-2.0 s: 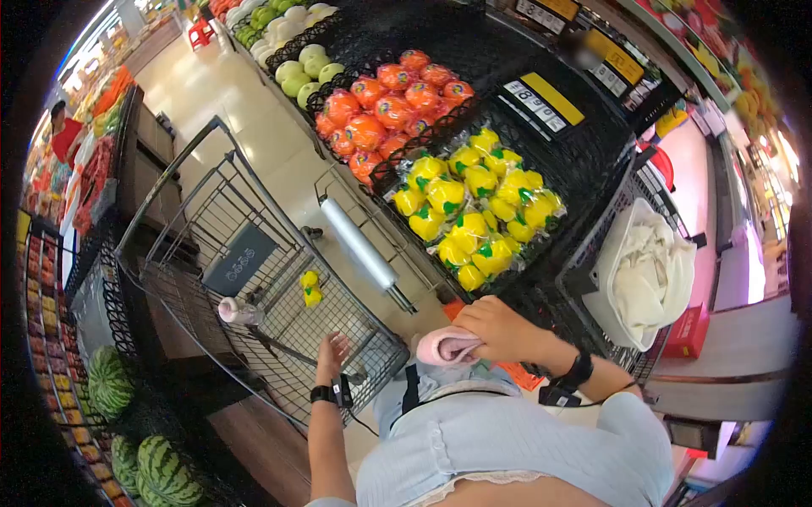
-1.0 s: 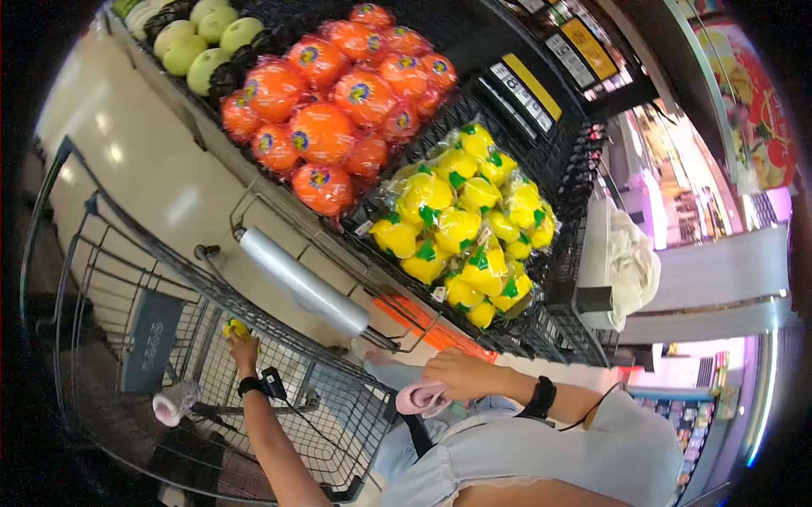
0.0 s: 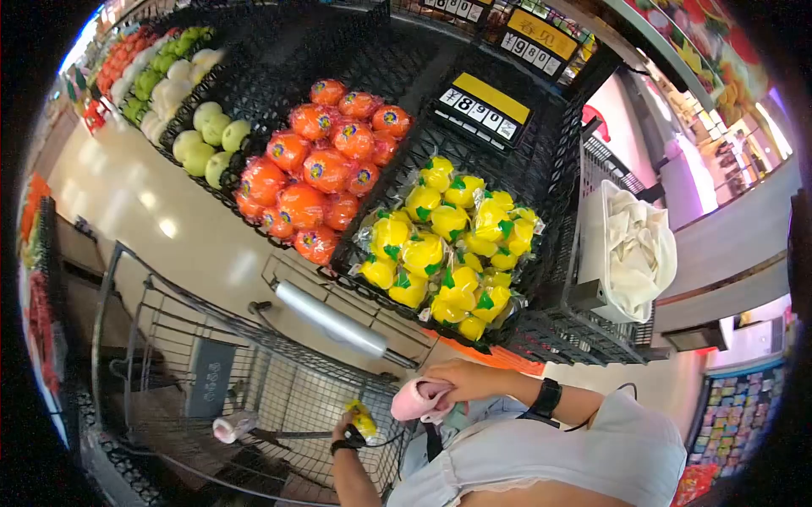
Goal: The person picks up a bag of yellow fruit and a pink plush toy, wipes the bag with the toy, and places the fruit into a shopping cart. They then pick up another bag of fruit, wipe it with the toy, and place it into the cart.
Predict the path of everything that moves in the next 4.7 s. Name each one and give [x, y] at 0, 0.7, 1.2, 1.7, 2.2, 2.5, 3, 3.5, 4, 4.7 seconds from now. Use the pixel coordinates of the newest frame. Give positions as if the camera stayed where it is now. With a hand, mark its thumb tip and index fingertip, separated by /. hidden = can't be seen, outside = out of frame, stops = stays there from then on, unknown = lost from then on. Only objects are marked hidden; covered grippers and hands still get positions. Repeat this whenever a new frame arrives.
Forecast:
bag of yellow lemons: [360, 420] [360, 506] [466, 451] [413, 466] [415, 467] [408, 470] [435, 470] [434, 454] [428, 457] [383, 468]
pink plush toy: [422, 401] [466, 421] [464, 418] [456, 475] [491, 489] [471, 441] [470, 416] [452, 422] [438, 459] [456, 477]
left hand: [355, 411]/[360, 409] outside/[351, 485] [443, 457]/[453, 432] [380, 484]/[403, 444] [385, 487]/[404, 452] [398, 489]/[390, 463] [427, 481]/[435, 448] [431, 451]/[404, 433] [394, 461]/[401, 431] [351, 484]/[362, 451]
right hand: [445, 403]/[424, 388] [489, 418]/[474, 407] [481, 410]/[467, 392] [474, 462]/[454, 466] [502, 472]/[475, 483] [494, 441]/[466, 425] [485, 423]/[461, 409] [466, 418]/[446, 407] [454, 452]/[441, 447] [465, 459]/[446, 470]

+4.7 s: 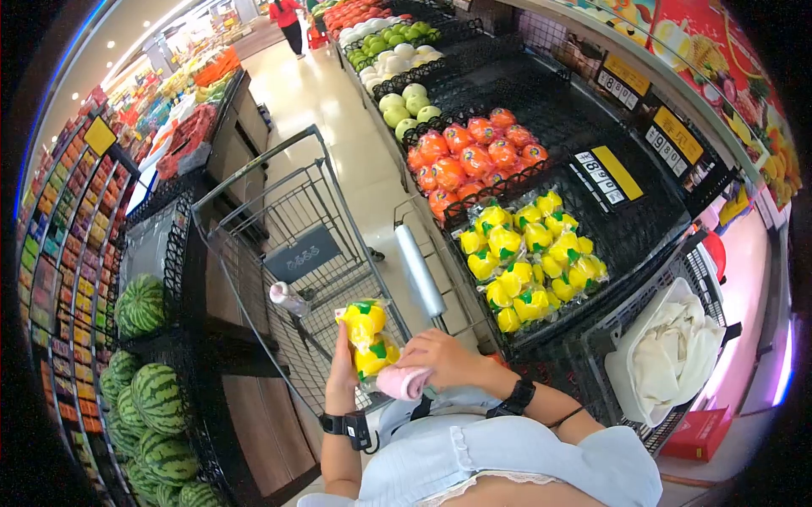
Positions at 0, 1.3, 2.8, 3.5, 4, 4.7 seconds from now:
bag of yellow lemons: [368, 337] [389, 322] [538, 202] [544, 202] stops
pink plush toy: [403, 382] [424, 349] [561, 200] [552, 221] [549, 227] [550, 231]
left hand: [340, 320]/[368, 315] [382, 318]/[398, 311] [291, 368]/[297, 360] [336, 353]/[344, 351] [331, 363]/[340, 361] [332, 378]/[332, 381]
right hand: [423, 377]/[403, 365] [437, 349]/[420, 336] [567, 196]/[566, 193] [552, 214]/[554, 219] [548, 219]/[552, 218] [549, 222]/[555, 220]

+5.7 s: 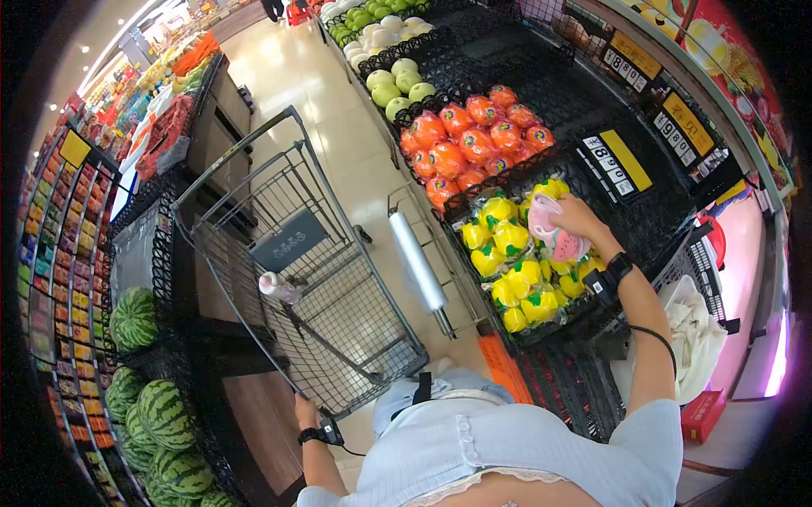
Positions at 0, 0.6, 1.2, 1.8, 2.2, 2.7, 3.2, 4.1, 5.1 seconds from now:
pink plush toy: [556, 228] [555, 224] [406, 226] [366, 303] [367, 301] [365, 302] [354, 272] [342, 278] [340, 298]
metal shopping cart: [304, 269] [295, 249] [279, 233] [268, 234] [269, 233] [272, 226] [301, 192] stops
left hand: [310, 401]/[301, 394] [306, 373]/[295, 364] [290, 341]/[282, 337] [282, 331]/[272, 327] [284, 333]/[274, 329] [277, 327]/[268, 322] [249, 289]/[243, 285] [188, 233]/[198, 204] [264, 277]/[271, 253]
right hand: [552, 219]/[556, 212] [551, 216]/[555, 207] [400, 215]/[403, 204] [364, 296]/[365, 287] [363, 292]/[369, 286] [361, 294]/[368, 289] [351, 265]/[354, 262] [346, 275]/[344, 274] [342, 297]/[344, 297]

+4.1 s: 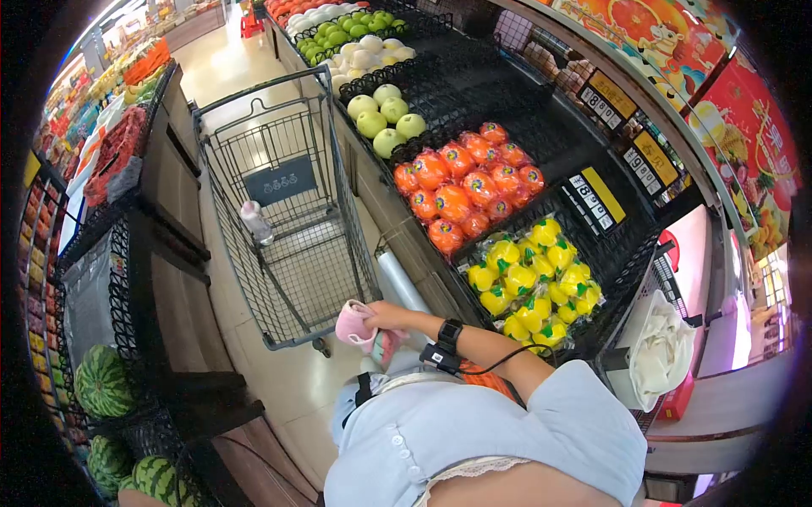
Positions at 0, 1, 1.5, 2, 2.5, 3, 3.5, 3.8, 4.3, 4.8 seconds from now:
pink plush toy: [362, 330] [363, 349] [364, 350] [362, 308] [517, 253] [515, 293] [545, 272] [559, 277] [593, 238] hidden
left hand: [292, 406]/[291, 373] [337, 383]/[336, 359] [337, 377]/[333, 351] [328, 376]/[321, 349] [312, 388]/[303, 356] [313, 397]/[301, 361] [335, 419]/[318, 390] [351, 467]/[338, 471] unknown
right hand: [368, 328]/[361, 324] [367, 350]/[364, 346] [366, 352]/[366, 349] [360, 297]/[342, 278] [549, 418]/[552, 299] [601, 380]/[644, 256] [589, 350]/[652, 247] [483, 420]/[559, 371] [468, 309]/[645, 237] unknown

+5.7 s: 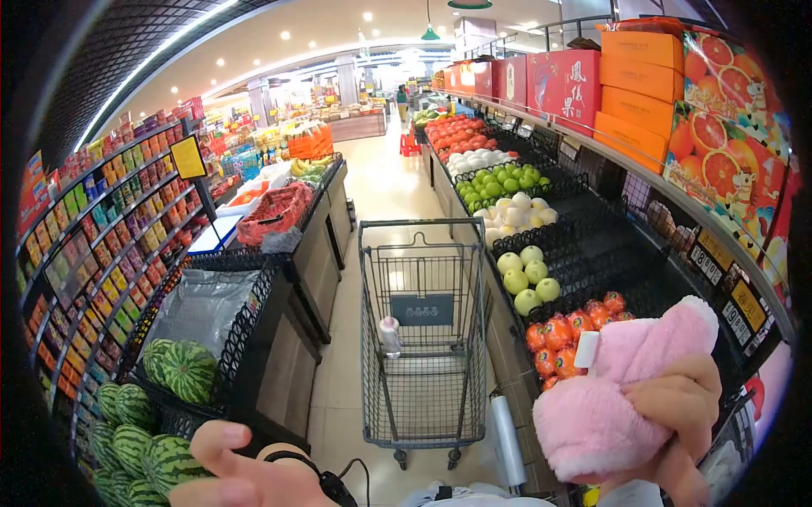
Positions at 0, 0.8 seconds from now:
pink plush toy: [618, 393] [573, 433]
left hand: outside [457, 454]/[458, 449]
right hand: [564, 488]/[663, 442] [588, 399]/[571, 404]

